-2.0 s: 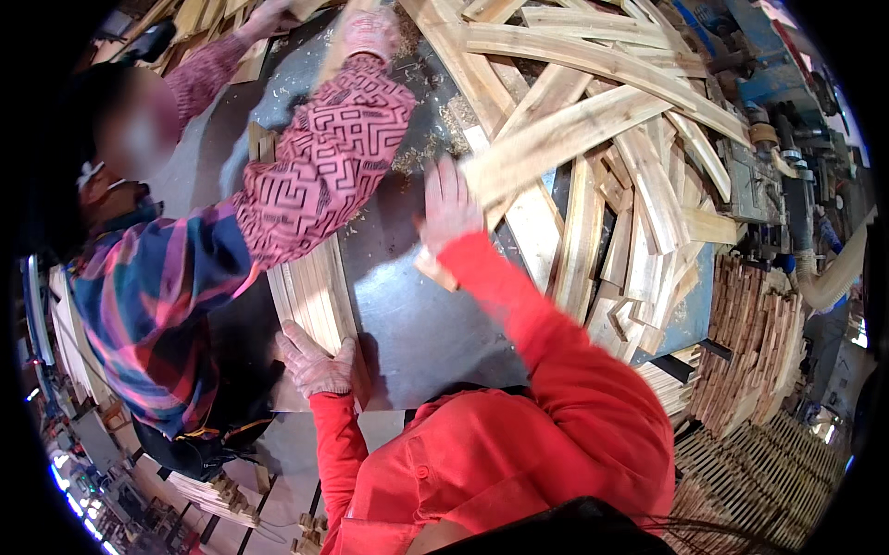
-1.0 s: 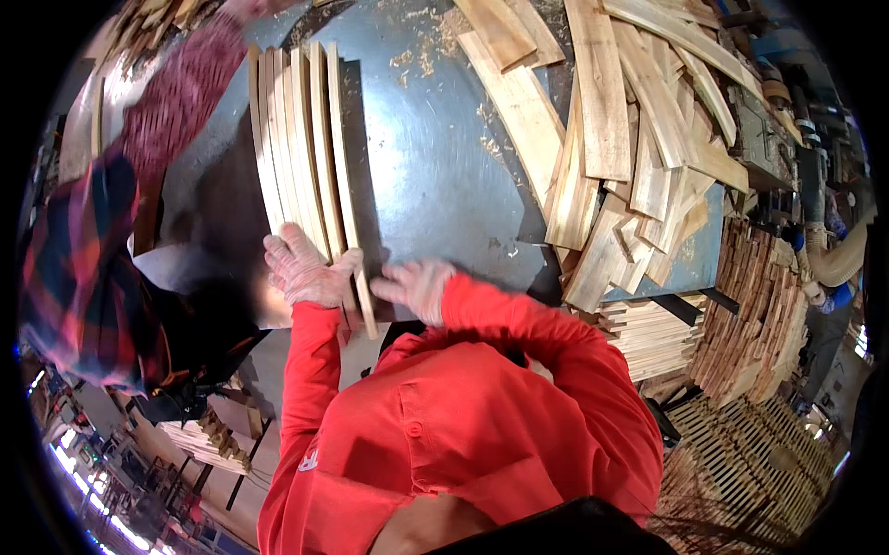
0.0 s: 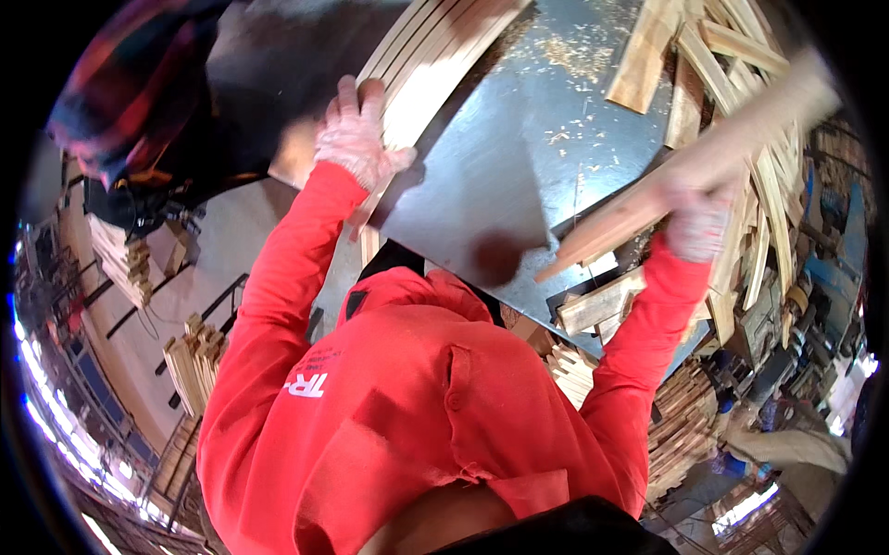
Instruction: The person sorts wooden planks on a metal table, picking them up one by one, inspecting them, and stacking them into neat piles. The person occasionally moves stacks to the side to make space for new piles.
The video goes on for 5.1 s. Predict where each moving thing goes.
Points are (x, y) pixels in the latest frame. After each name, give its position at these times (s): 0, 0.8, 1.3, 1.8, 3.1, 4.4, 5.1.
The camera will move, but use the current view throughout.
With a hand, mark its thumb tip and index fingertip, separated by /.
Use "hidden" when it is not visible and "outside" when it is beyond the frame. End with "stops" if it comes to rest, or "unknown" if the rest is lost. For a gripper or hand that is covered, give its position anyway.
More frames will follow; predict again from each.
bundle of curved wooden planks: (424, 62) (419, 74) (424, 62) (430, 67) (268, 38) hidden (302, 29)
pair of wooden planks: (688, 173) (498, 162) (474, 102) hidden hidden hidden hidden
knotty wooden plank: hidden hidden hidden hidden (296, 219) (408, 233) (309, 155)
long curved wooden plank: hidden hidden hidden hidden (561, 26) hidden (576, 83)
left hand: (405, 150)/(378, 85) (406, 146)/(378, 81) (398, 142)/(345, 82) outside (217, 72)/(214, 79) (388, 254)/(386, 251) (296, 189)/(304, 171)
right hand: (679, 175)/(715, 143) (519, 145)/(499, 120) (484, 53)/(505, 71) outside/(519, 1) (265, 97)/(310, 51) (429, 111)/(433, 79) (561, 110)/(551, 113)

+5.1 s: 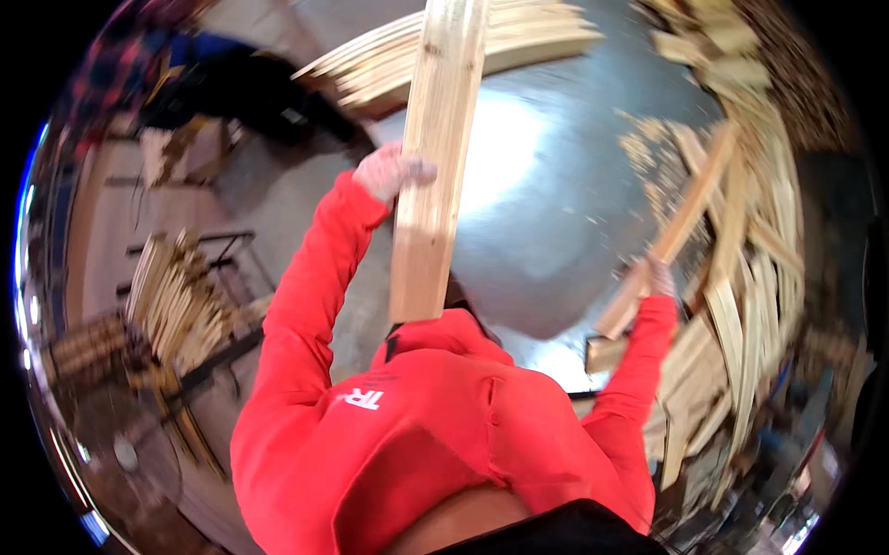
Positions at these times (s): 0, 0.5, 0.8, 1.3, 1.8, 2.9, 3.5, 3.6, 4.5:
knotty wooden plank: (438, 153) (546, 169) (535, 153) (564, 156) (602, 195) (638, 209) (651, 251) (638, 262) (618, 291)
long curved wooden plank: (676, 229) (652, 257) (647, 219) (652, 158) stops
short pale wooden plank: hidden hidden hidden (706, 262) (698, 273) (632, 261) (551, 515) (513, 514) (454, 509)
left hand: (429, 173)/(441, 163) (541, 174)/(535, 160) (528, 161)/(521, 143) (566, 164)/(563, 154) (613, 196)/(610, 187) (644, 234)/(624, 234) (636, 184)/(644, 174) (628, 175)/(624, 161) (599, 150)/(612, 144)
right hand: (646, 245)/(633, 243) (601, 266)/(613, 263) (556, 242)/(600, 245) (688, 264)/(724, 243) (684, 333)/(706, 308) (604, 268)/(618, 286) (534, 497)/(523, 502) (503, 498)/(491, 503) (447, 502)/(437, 505)

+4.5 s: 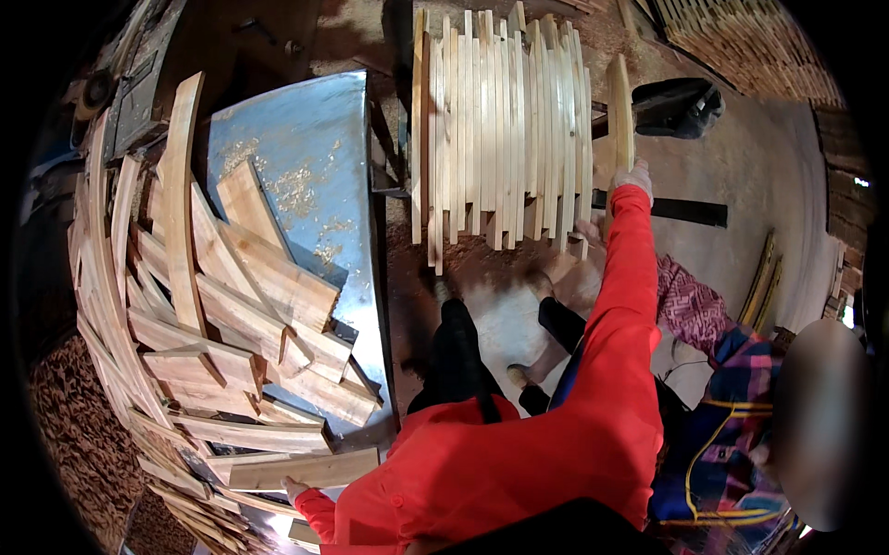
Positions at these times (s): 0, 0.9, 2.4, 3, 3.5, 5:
knotty wooden plank: (303, 472) (318, 468) (306, 459) (317, 457) hidden hidden
pale wooden plank: hidden hidden (168, 362) (244, 450) (306, 464) hidden
curved wooden plank: hidden hidden (213, 511) (213, 511) (203, 438) hidden
wooden plank: hidden hidden (181, 458) (181, 458) (181, 458) (210, 460)
small bundle of wooden planks: hidden hidden hidden hidden (310, 468) (293, 492)
left hand: (297, 484)/(284, 475) (313, 466)/(312, 455) (307, 456)/(304, 449) (318, 464)/(322, 457) (312, 466)/(317, 457) (325, 476)/(327, 500)
right hand: (619, 166)/(634, 165) (514, 147)/(512, 124) (158, 361)/(142, 335) (274, 449)/(244, 423) (216, 406)/(188, 408) (229, 444)/(205, 427)

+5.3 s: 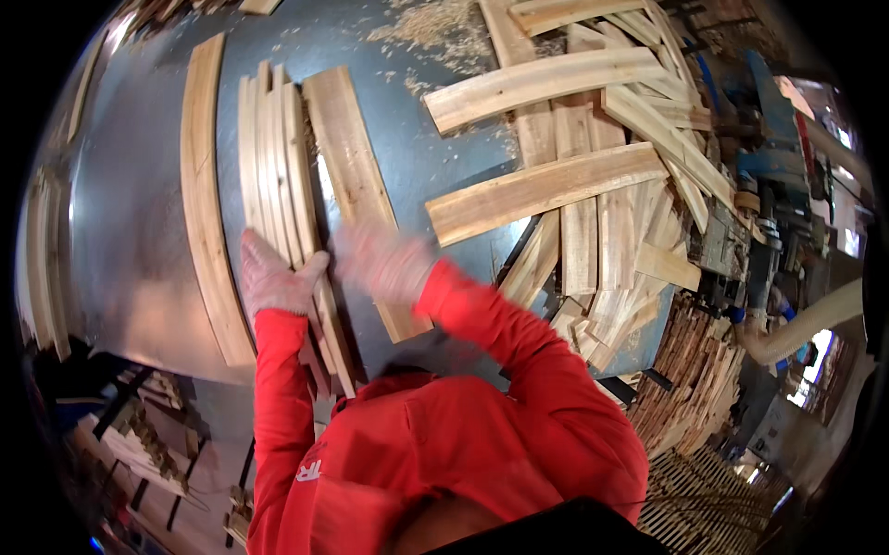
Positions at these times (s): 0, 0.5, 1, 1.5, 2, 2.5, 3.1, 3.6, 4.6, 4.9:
long curved wooden plank: (203, 201) (203, 201) (203, 201) (203, 201) (203, 201) (208, 198) (152, 230) (75, 367) hidden hidden
brownish wooden plank: (358, 187) (304, 236) hidden hidden hidden hidden hidden hidden hidden hidden
small bundle of wooden planks: (278, 201) (282, 223) (279, 256) (303, 208) (254, 260) (80, 265) (59, 262) stops
left hand: (311, 257)/(243, 229) (298, 264)/(235, 240) (247, 307)/(274, 255) (344, 270)/(268, 253) (223, 295)/(232, 255) (75, 296)/(67, 279) (70, 283)/(61, 278) (106, 398)/(104, 389) (135, 415)/(136, 413) (125, 260)/(123, 248)
right hand: (340, 285)/(335, 237) (297, 235)/(312, 198) (326, 279)/(315, 254) (353, 278)/(344, 240) (368, 291)/(360, 261) (240, 290)/(272, 251) (171, 297)/(199, 256) (136, 412)/(111, 386) (191, 324)/(203, 298) (220, 143)/(256, 103)

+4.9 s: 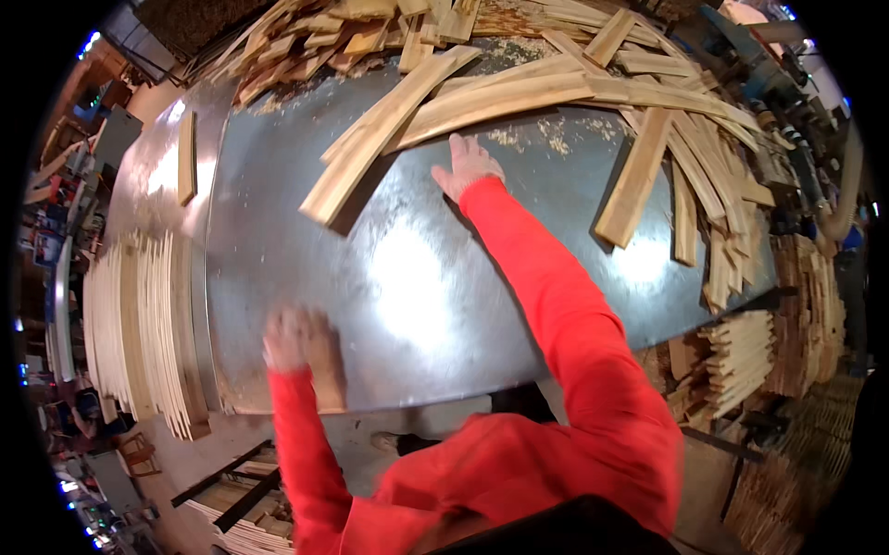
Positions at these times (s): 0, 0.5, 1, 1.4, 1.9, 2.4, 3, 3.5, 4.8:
bunch of curved wooden planks: (378, 132) (390, 76) (382, 201) (377, 302) (376, 292) (328, 254) (328, 254) (328, 254) (339, 281)
long reddish wooden plank: (514, 97) (454, 96) (488, 207) (443, 272) (437, 271) outside (269, 554) hidden hidden
curved pale wooden plank: hidden (434, 110) (474, 215) (443, 267) (432, 259) hidden hidden (390, 261) hidden
curved wooden planks: hidden hidden hidden hidden (458, 298) (458, 298) (458, 298) (458, 298) (422, 238)
left hand: (295, 323)/(290, 311) (335, 134)/(308, 132) (413, 259)/(338, 256) (396, 300)/(354, 318) (394, 277)/(336, 281) (239, 528)/(197, 514) (273, 539)/(270, 542) (297, 478)/(296, 465) (353, 326)/(337, 312)
right hand: (436, 169)/(461, 135) (470, 75)/(483, 71) (521, 222)/(526, 196) (508, 354)/(501, 287) (529, 324)/(507, 267) (323, 541)/(281, 508) (329, 458)/(316, 431) (436, 377)/(446, 324) (429, 305)/(436, 256)

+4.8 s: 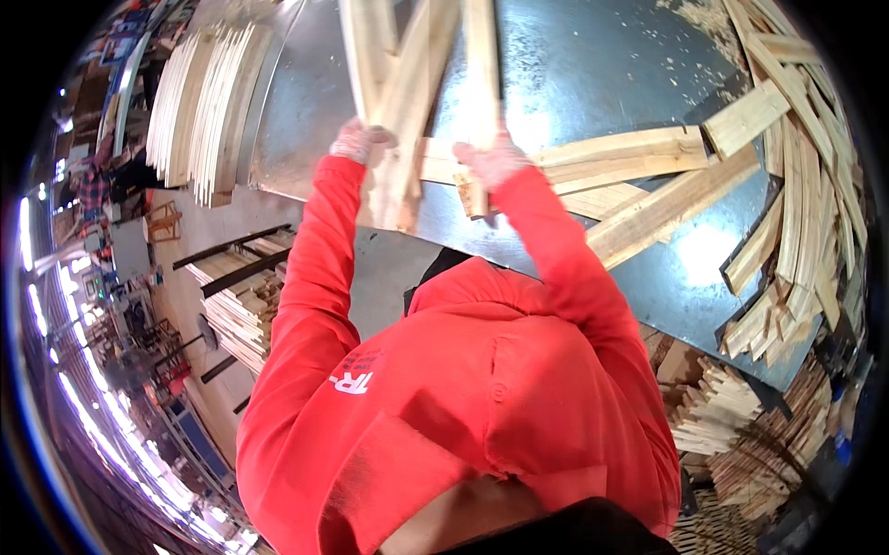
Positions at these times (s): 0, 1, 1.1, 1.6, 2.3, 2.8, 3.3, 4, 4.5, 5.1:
bunch of curved wooden planks: (396, 97) (350, 135) (331, 128) (385, 87) (430, 126) (430, 121) (460, 74) (472, 97) (431, 111) (338, 84)
bunch of wide wooden planks: (604, 160) (597, 210) (584, 195) outside (522, 120) (537, 131) (493, 72) hidden hidden hidden
wide tan wooden plank: (674, 205) (674, 205) (674, 205) (706, 116) (585, 283) (611, 288) (557, 278) (500, 110) hidden hidden
left hand: (390, 140)/(383, 123) (340, 148)/(337, 130) (332, 154)/(319, 136) (379, 145)/(345, 117) (435, 120)/(409, 99) (453, 140)/(408, 101) (471, 136)/(421, 94) (483, 182)/(422, 130) (391, 137)/(416, 116) (331, 145)/(306, 141)
right hand: (457, 150)/(491, 113) (586, 227)/(552, 171) (578, 198)/(558, 135) unknown

